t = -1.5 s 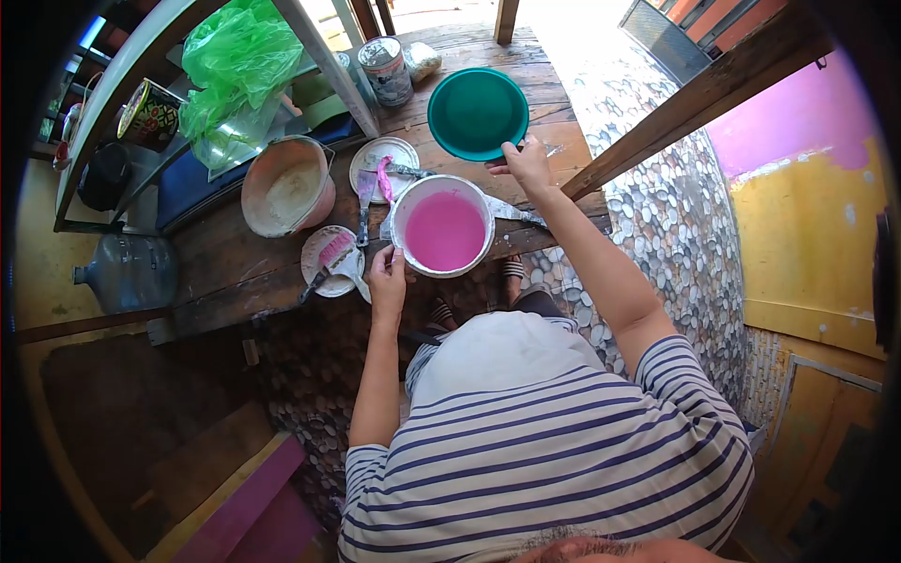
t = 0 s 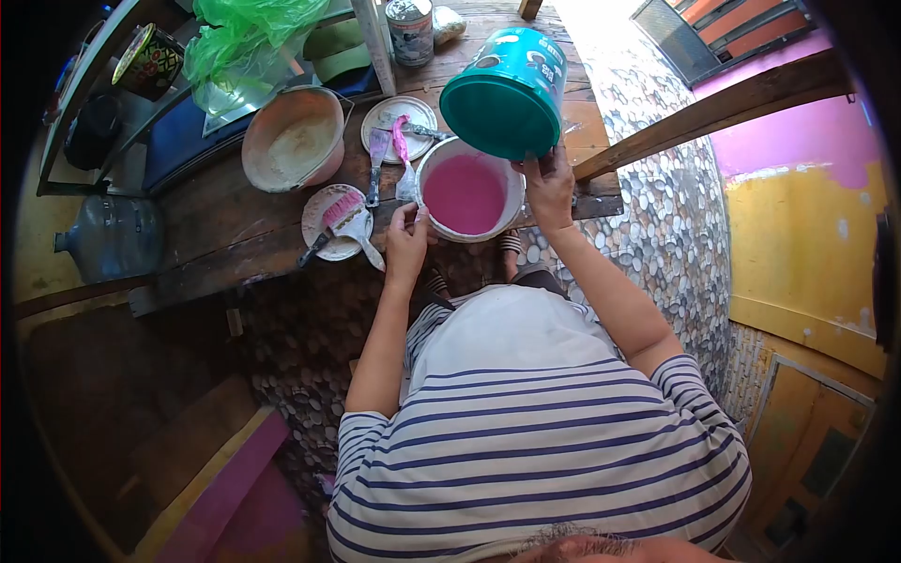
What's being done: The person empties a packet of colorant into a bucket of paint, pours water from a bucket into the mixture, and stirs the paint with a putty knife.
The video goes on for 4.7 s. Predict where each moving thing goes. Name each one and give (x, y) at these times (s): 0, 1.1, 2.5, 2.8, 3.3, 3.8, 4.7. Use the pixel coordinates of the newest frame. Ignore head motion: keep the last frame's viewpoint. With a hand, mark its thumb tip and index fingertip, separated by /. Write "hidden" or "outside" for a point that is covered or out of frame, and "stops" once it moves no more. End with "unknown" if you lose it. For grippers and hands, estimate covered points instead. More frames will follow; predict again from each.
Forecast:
teal plastic bucket: (504, 96) (505, 98) (534, 97) stops
pink-stained putty knife: (376, 163) (376, 163) (376, 163) (368, 157) (352, 158) (445, 102) (443, 198)
left hand: (426, 208)/(423, 206) (425, 207)/(421, 205) (382, 196)/(366, 196) (378, 190)/(361, 189) (375, 192)/(366, 200) (460, 203)/(454, 192) (426, 201)/(419, 190)
right hand: (527, 147)/(554, 123) (526, 151)/(551, 125) (548, 126)/(539, 138) (548, 132)/(540, 140) (492, 163)/(484, 161) (484, 148)/(480, 164) (461, 198)/(467, 191)

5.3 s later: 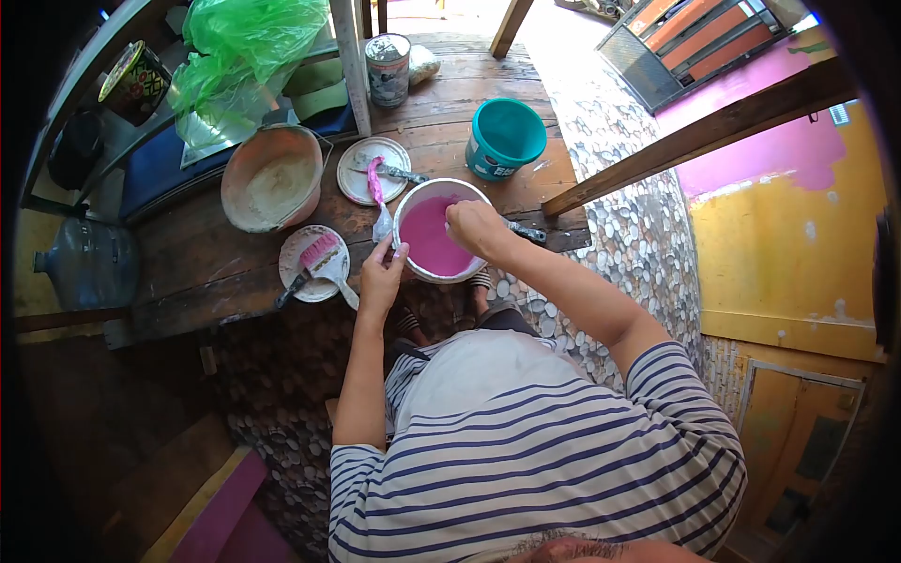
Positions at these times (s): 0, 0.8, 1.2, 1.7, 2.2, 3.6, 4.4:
pink-stained putty knife: (450, 221) (444, 244) (431, 252) (434, 241) (434, 233) (425, 225) (427, 216)
right hand: (447, 230)/(453, 224) (448, 246)/(453, 242) (439, 249)/(441, 245) (440, 248)/(441, 237) (438, 233)/(442, 229) (435, 236)/(437, 233) (449, 223)/(443, 218)

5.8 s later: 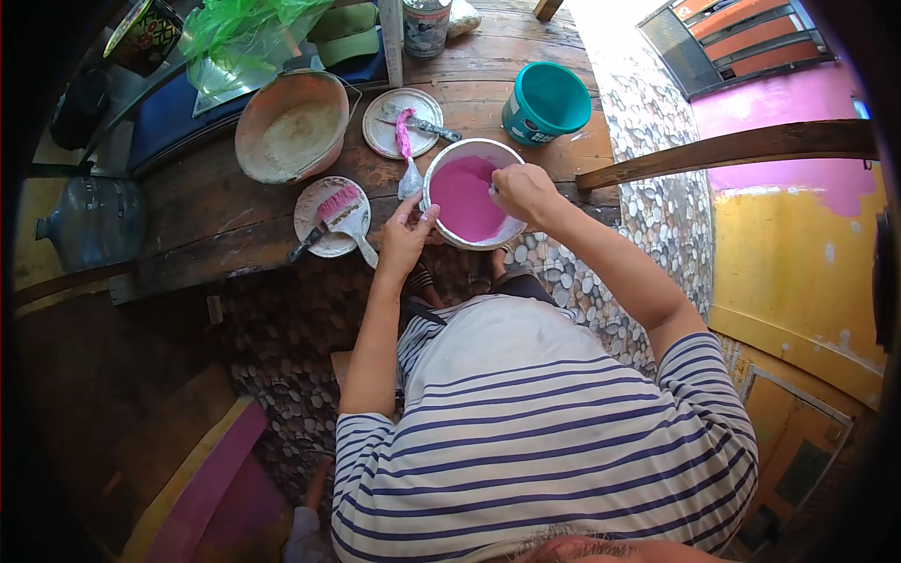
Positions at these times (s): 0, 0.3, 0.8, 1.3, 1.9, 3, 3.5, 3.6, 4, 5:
teal plastic bucket: (548, 103) (548, 103) (548, 103) (548, 103) (548, 103) (548, 103) (553, 97) (553, 86) (529, 72) (495, 95)
pink-stained putty knife: (493, 190) (469, 197) (474, 215) (477, 218) (490, 206) (493, 179) (505, 194) (512, 192) (516, 196) (508, 204)
left hand: (436, 209)/(430, 196) (436, 208)/(429, 196) (436, 208)/(428, 195) (437, 207)/(429, 193) (436, 208)/(429, 196) (521, 89)/(503, 96) (532, 91)/(521, 81) (528, 83)/(517, 71) (491, 81)/(478, 72) (444, 135)/(431, 123)
right hand: (490, 191)/(497, 184) (476, 199)/(485, 195) (480, 216)/(487, 212) (481, 221)/(487, 214) (492, 213)/(499, 204) (498, 195)/(494, 195) (518, 214)/(513, 205) (520, 213)/(517, 202) (520, 207)/(521, 195) (511, 212)/(515, 205)

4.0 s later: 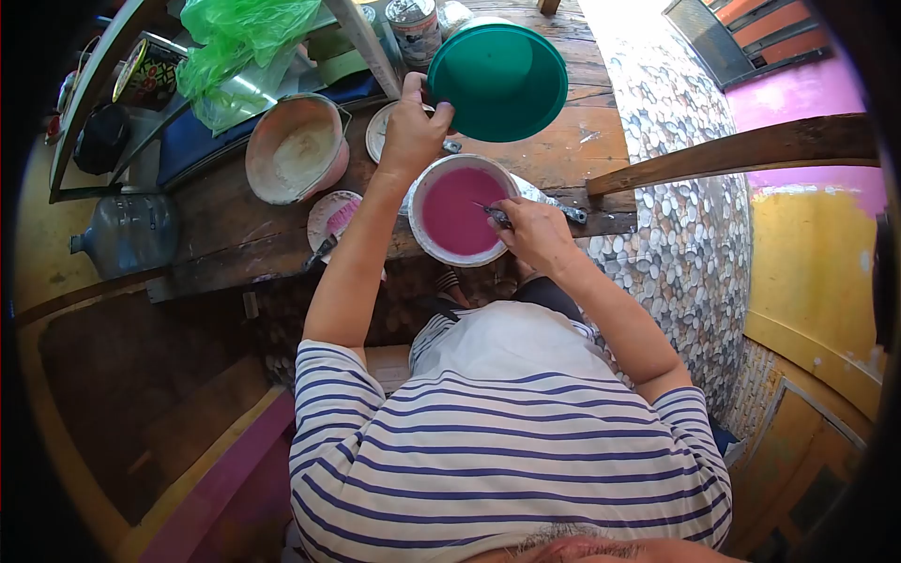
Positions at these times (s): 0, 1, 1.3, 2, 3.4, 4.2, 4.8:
teal plastic bucket: (497, 82) (457, 114) (462, 117) (466, 111) (511, 104) stops
white bucket of pink paint: (463, 210) (463, 210) (463, 210) (463, 210) (469, 210) (506, 239) (505, 240)
pink-stained putty knife: (496, 214) (488, 223) (491, 223) (495, 221) (492, 236) (496, 218) (508, 232)
left hand: (451, 99)/(438, 91) (406, 163)/(391, 153) (411, 166)/(397, 153) (423, 136)/(410, 128) (422, 207)/(417, 190) (479, 249)/(463, 225) (476, 247)/(461, 222)
right hand: (499, 226)/(502, 212) (490, 231)/(496, 223) (492, 230)/(500, 222) (492, 226)/(504, 219) (493, 246)/(502, 228) (507, 244)/(503, 236) (521, 260)/(513, 247)

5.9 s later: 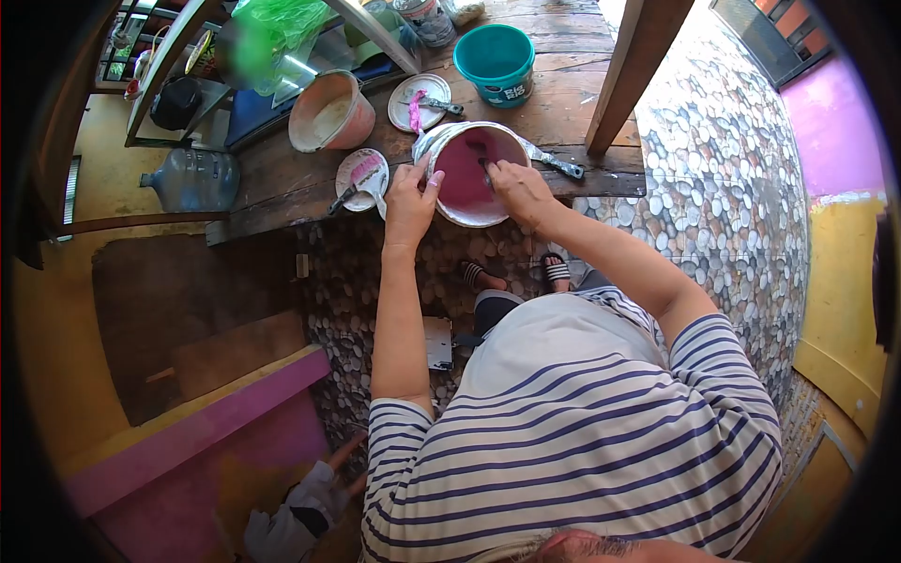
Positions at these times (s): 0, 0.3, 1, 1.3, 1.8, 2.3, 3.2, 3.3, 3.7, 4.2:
white bucket of pink paint: (476, 173) (474, 173) (464, 175) (464, 173) (464, 169) (467, 167) (460, 169) stops
pink-stained putty knife: (483, 160) (480, 156) (463, 193) (463, 192) (472, 151) (461, 150) (451, 149) (437, 163) (438, 158) (450, 149)
left hand: (442, 176)/(430, 156) (440, 175)/(427, 157) (429, 182)/(415, 164) (429, 181)/(415, 163) (429, 178)/(416, 159) (432, 177)/(419, 159) (421, 174)/(410, 156) stops
right hand: (494, 181)/(493, 174) (490, 171)/(491, 166) (463, 197)/(473, 194) (463, 195)/(472, 191) (479, 168)/(481, 166) (468, 171)/(470, 168) (460, 170)/(458, 163) (451, 188)/(445, 179) (444, 186)/(441, 180) (466, 171)/(460, 162)

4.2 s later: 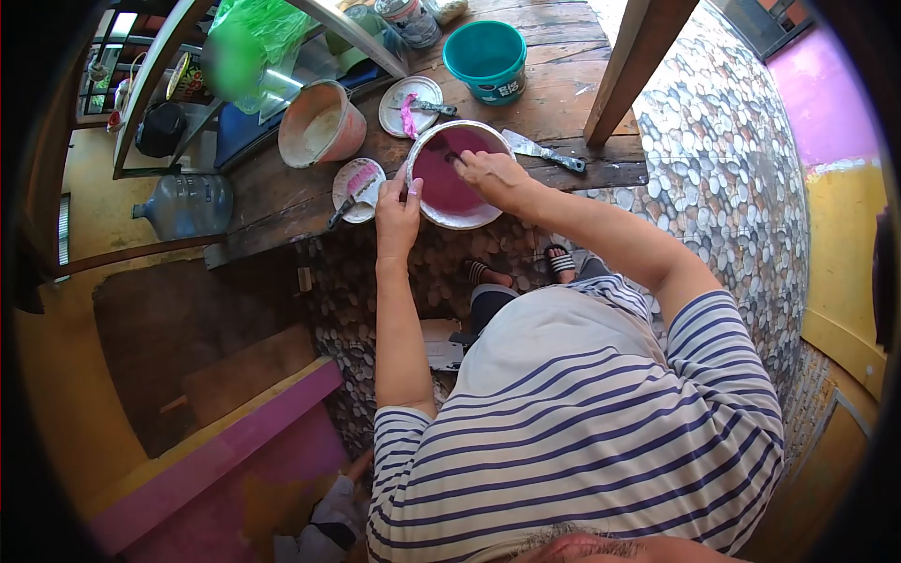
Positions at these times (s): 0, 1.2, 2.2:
pink-stained putty knife: (450, 155) (467, 175) (452, 182)
left hand: (420, 180)/(409, 162) (426, 189)/(411, 171) (422, 200)/(408, 182)
right hand: (469, 176)/(462, 167) (468, 179)/(478, 181) (459, 195)/(468, 193)

